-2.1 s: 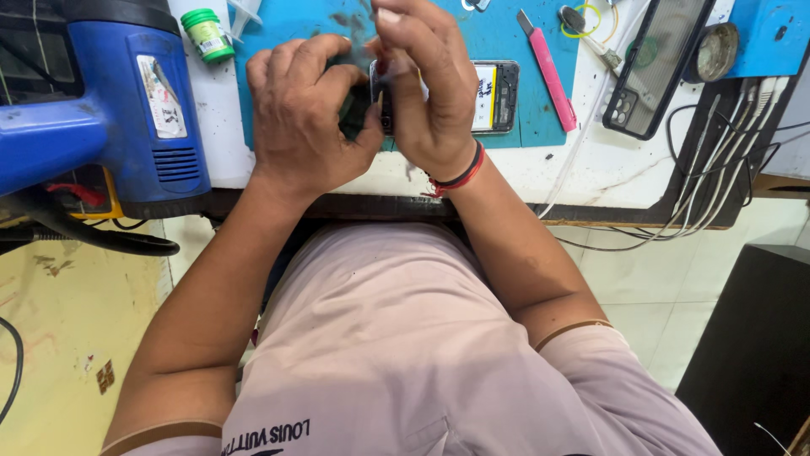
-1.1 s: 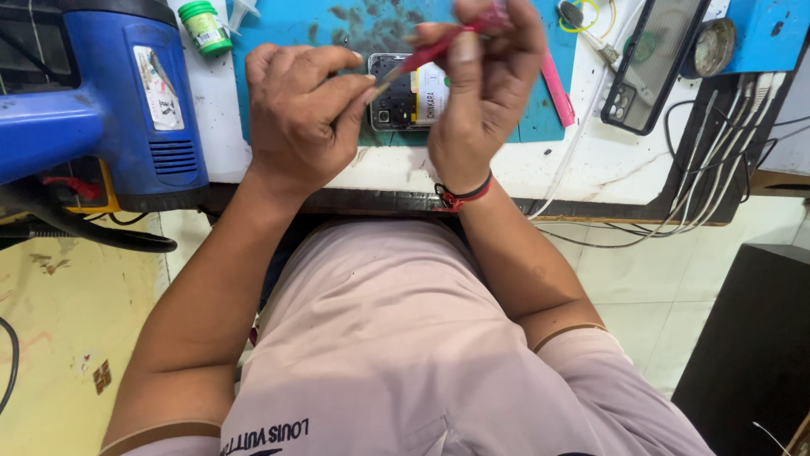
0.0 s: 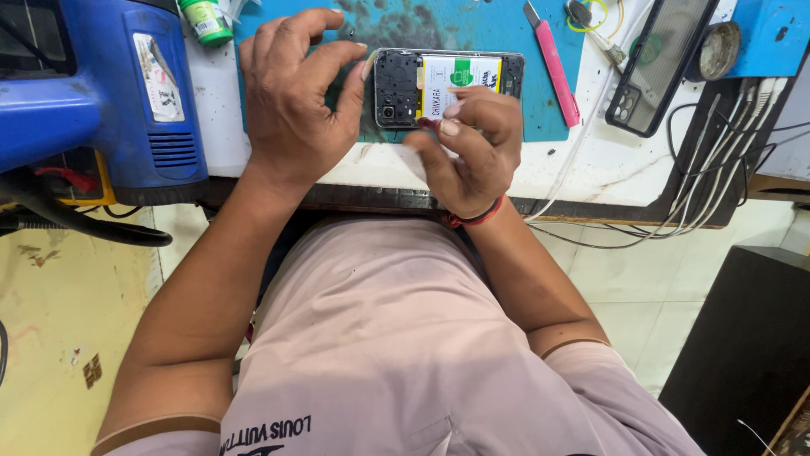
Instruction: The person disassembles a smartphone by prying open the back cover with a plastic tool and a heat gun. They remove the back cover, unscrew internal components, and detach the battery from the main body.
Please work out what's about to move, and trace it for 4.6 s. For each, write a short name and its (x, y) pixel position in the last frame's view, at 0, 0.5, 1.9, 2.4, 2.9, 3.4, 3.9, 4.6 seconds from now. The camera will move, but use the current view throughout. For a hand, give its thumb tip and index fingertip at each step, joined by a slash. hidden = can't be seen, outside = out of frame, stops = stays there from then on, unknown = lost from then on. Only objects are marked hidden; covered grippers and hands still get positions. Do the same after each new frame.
smartphone with exposed battery: (443, 84) (443, 84) (456, 53) (450, 75) stops
red precision screwdriver: (433, 123) (428, 108) hidden (422, 73) (420, 69) hidden hidden hidden
black phone back frame: (397, 86) (397, 86) (389, 71) (393, 71) (401, 48) stops
left hand: (358, 75)/(354, 60) (360, 74)/(357, 54) (398, 129)/outside (398, 122)/(374, 25) (343, 53)/(343, 47) (332, 41)/(333, 21) (311, 57)/outside (309, 58)/(325, 26)
right hand: (420, 128)/(448, 119) (434, 109)/(438, 91) (424, 100)/(417, 77) (432, 93)/(442, 54) (434, 77)/(468, 37) (364, 119)/(360, 106) (351, 96)/(344, 73) (361, 87)/(351, 67)

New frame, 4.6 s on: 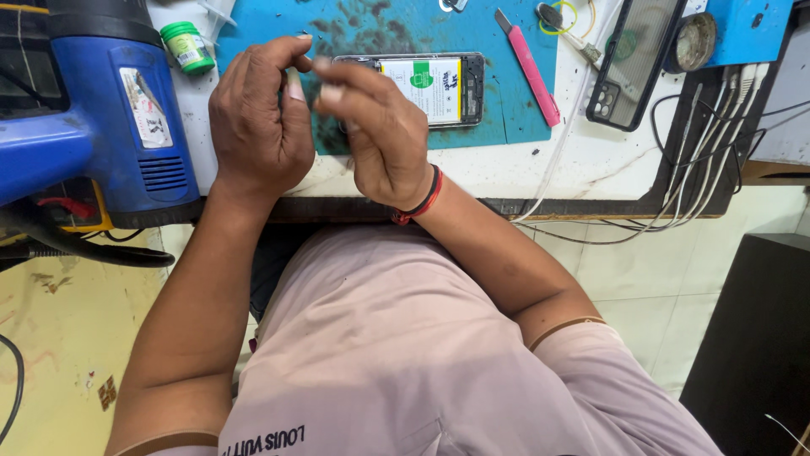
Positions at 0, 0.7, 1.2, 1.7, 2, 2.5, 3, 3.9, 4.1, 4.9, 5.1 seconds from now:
red precision screwdriver: hidden (444, 62) (543, 64) (550, 72) (490, 100) (541, 109) (513, 120) (512, 111) (513, 111) (542, 98) (495, 112)
black phone back frame: (362, 62) (362, 62) (362, 62) (363, 95) (361, 76) (361, 76) (356, 88) (358, 93) (357, 93) (355, 82) (355, 82)
left hand: (289, 79)/(301, 48) (356, 106)/(352, 86) (317, 62)/outside (382, 135)/(348, 54) (427, 136)/(415, 101) (323, 31)/outside (364, 138)/(327, 57) (367, 144)/(332, 52) (367, 144)/(331, 54) (408, 160)/(386, 91) (433, 153)/(425, 128)
right hand: (338, 105)/(325, 87) (473, 64)/(511, 29) (554, 72)/(598, 43) (562, 84)/(612, 57) (519, 104)/(563, 79) (555, 117)/(597, 97) (515, 124)/(543, 110) (527, 123)/(549, 96) (531, 119)/(558, 91) (563, 105)/(609, 77) (522, 116)/(565, 84)

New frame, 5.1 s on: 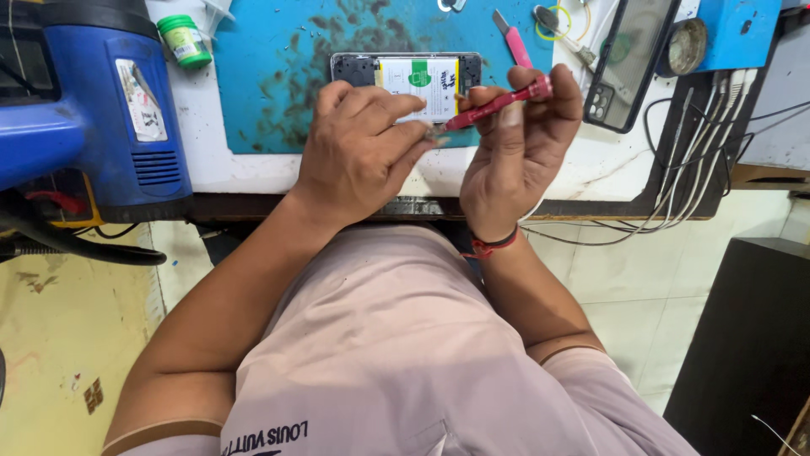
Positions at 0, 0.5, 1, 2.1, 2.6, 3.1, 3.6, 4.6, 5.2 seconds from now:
smartphone with exposed battery: (408, 81) (408, 81) (408, 92) (407, 95) (393, 107) (364, 103) (414, 76) (417, 119) (390, 82)
red precision screwdriver: (494, 105) (533, 43) (544, 43) stops
black phone back frame: (354, 70) (354, 70) (355, 91) hidden hidden hidden (371, 150) (404, 189) (412, 152)
left hand: (431, 148)/(423, 123) (330, 61)/outside (375, 145)/(347, 40) (394, 105)/(373, 87) (390, 112)/(376, 94) (378, 107)/(382, 88) (360, 90)/(395, 74) (368, 58)/(454, 73) (311, 35)/(413, 23)
right hand: (521, 111)/(564, 79) (534, 58)/(545, 28) (481, 89)/(494, 64) (469, 108)/(493, 106) (434, 119)/(447, 115) (395, 110)/(394, 94) (472, 55)/(490, 18) (444, 74)/(469, 30) (403, 50)/(430, 32)

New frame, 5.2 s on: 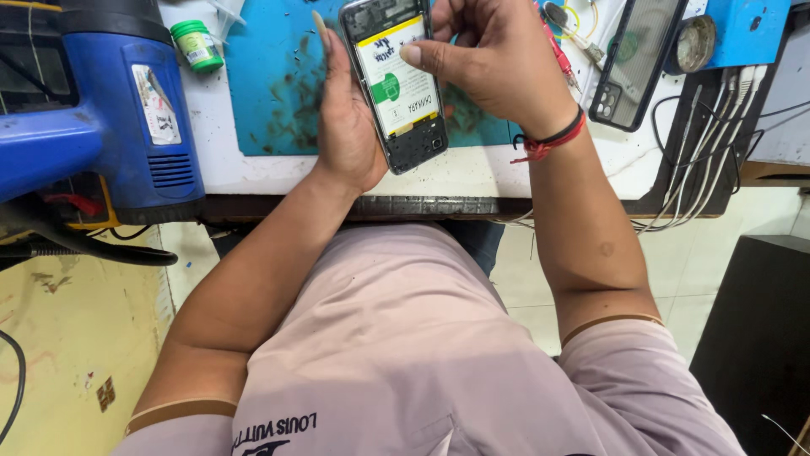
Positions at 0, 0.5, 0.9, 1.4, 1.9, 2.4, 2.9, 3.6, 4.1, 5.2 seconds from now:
smartphone with exposed battery: (395, 84) (378, 83) (369, 82) (366, 81) (362, 78) (360, 73) (347, 60) (419, 98) (373, 71) (363, 86)
black phone back frame: (416, 147) (409, 145) (401, 146) (402, 143) (401, 139) (406, 131) (411, 97) (429, 37) (352, 27) (345, 38)
left hand: (318, 39)/(417, 26) (288, 8)/(394, 10) (261, 13)/(378, 13) (224, 37)/(373, 23) (216, 46)/(360, 14) (212, 48)/(354, 20) (206, 48)/outside (375, 68)/(441, 65) (332, 62)/(366, 21) (271, 35)/(353, 6)
right hand: (408, 53)/(434, 35) (407, 81)/(430, 84) (421, 127)/(433, 115) (419, 130)/(444, 126) (421, 141)/(445, 131) (428, 121)/(447, 128) (399, 139)/(423, 129) (465, 27)/(474, 21) (378, 150)/(406, 68) (408, 114)/(423, 99)

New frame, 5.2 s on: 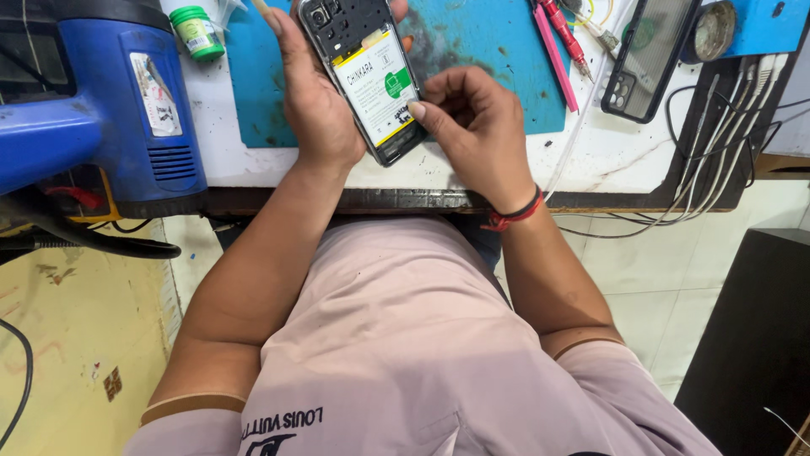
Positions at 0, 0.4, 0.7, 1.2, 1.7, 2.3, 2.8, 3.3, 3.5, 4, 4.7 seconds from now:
smartphone with exposed battery: (367, 76) (367, 78) (370, 82) (377, 81) (390, 77) (392, 77) (386, 82) (379, 85) (378, 85) (379, 75) (374, 74)
black phone back frame: (348, 25) (347, 23) (353, 22) (360, 18) (373, 22) (378, 20) (391, 20) (401, 43) (408, 48) (466, 24) (482, 32)
left hand: (270, 22)/outside (269, 12)/outside (277, 9)/(374, 3) (291, 13)/outside (321, 36)/outside (323, 26)/outside (330, 15)/(363, 2) (344, 19)/outside (349, 17)/outside (297, 14)/outside (277, 31)/outside
right hand: (413, 106)/(429, 90) (413, 111)/(424, 98) (407, 94)/(420, 80) (402, 63)/(418, 53) (377, 156)/(420, 61) (377, 148)/(424, 64) (381, 139)/(430, 62) (388, 129)/(439, 58) (397, 121)/(448, 55) (458, 47)/outside outside

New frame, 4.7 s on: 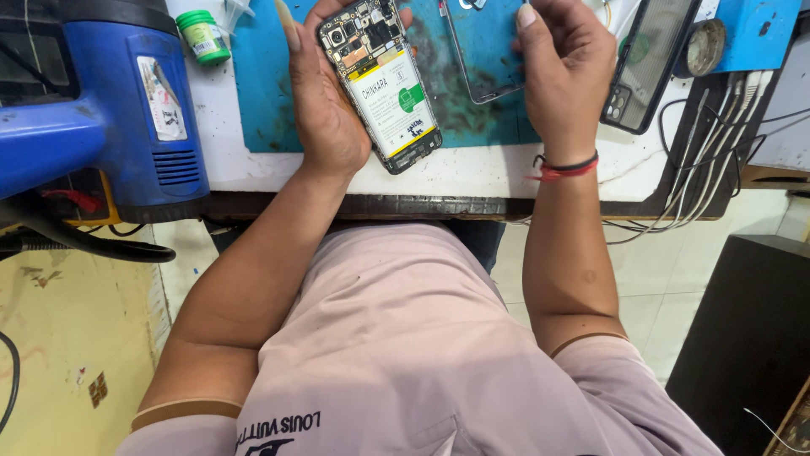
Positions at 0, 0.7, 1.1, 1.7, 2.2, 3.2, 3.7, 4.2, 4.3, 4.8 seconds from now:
smartphone with exposed battery: (380, 84) (385, 89) (380, 87) (434, 64) (410, 84) (401, 68) (407, 68) (392, 64) (391, 70) (364, 71)
black phone back frame: (486, 44) (508, 43) stops
left hand: (285, 39)/(354, 7) (292, 45)/(364, 14) (278, 46)/(356, 9) (224, 62)/(404, 36) (351, 27)/(450, 50) (337, 31)/(441, 26) (349, 30)/(451, 33) (323, 34)/(433, 17) (325, 37)/(432, 16) (284, 36)/(394, 13)
right hand: (527, 6)/outside (403, 67)/(414, 60) (403, 50)/(416, 42) (483, 62)/(503, 41) (420, 63)/(441, 27) (397, 88)/(410, 73) (401, 89)/(416, 74) (396, 153)/(409, 123) (407, 164)/(418, 140) (476, 142)/(494, 128)

